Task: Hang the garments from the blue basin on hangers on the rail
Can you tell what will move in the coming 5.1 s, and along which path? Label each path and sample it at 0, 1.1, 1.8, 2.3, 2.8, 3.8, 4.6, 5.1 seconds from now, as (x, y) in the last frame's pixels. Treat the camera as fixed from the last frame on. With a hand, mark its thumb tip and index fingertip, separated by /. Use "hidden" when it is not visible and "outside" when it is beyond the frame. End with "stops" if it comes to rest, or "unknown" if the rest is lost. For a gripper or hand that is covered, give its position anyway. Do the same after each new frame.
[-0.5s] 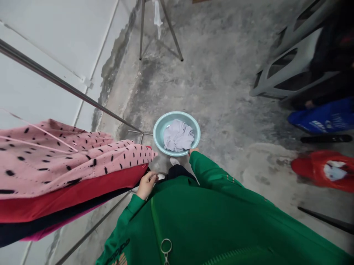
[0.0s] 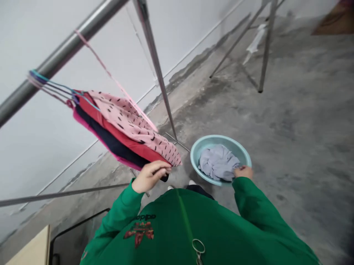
pink garment with black spots: (132, 125) (142, 131) (140, 138) (148, 156) (147, 161) (166, 150) (236, 151) (213, 165)
turquoise hanger: (69, 91) (69, 91) (80, 94) (96, 99) (107, 116) (90, 122) stops
left hand: (165, 170)/(170, 168) (125, 129)/(116, 120) (122, 137)/(118, 139) (131, 141)/(130, 147) (138, 159)/(140, 152) unknown
right hand: (232, 160)/(231, 160) (140, 146)/(129, 139) (142, 143)/(132, 133) (139, 145)/(139, 144) (141, 158)/(141, 154) (170, 193)/(175, 154) (231, 153)/(236, 149) (195, 158)/(197, 158)

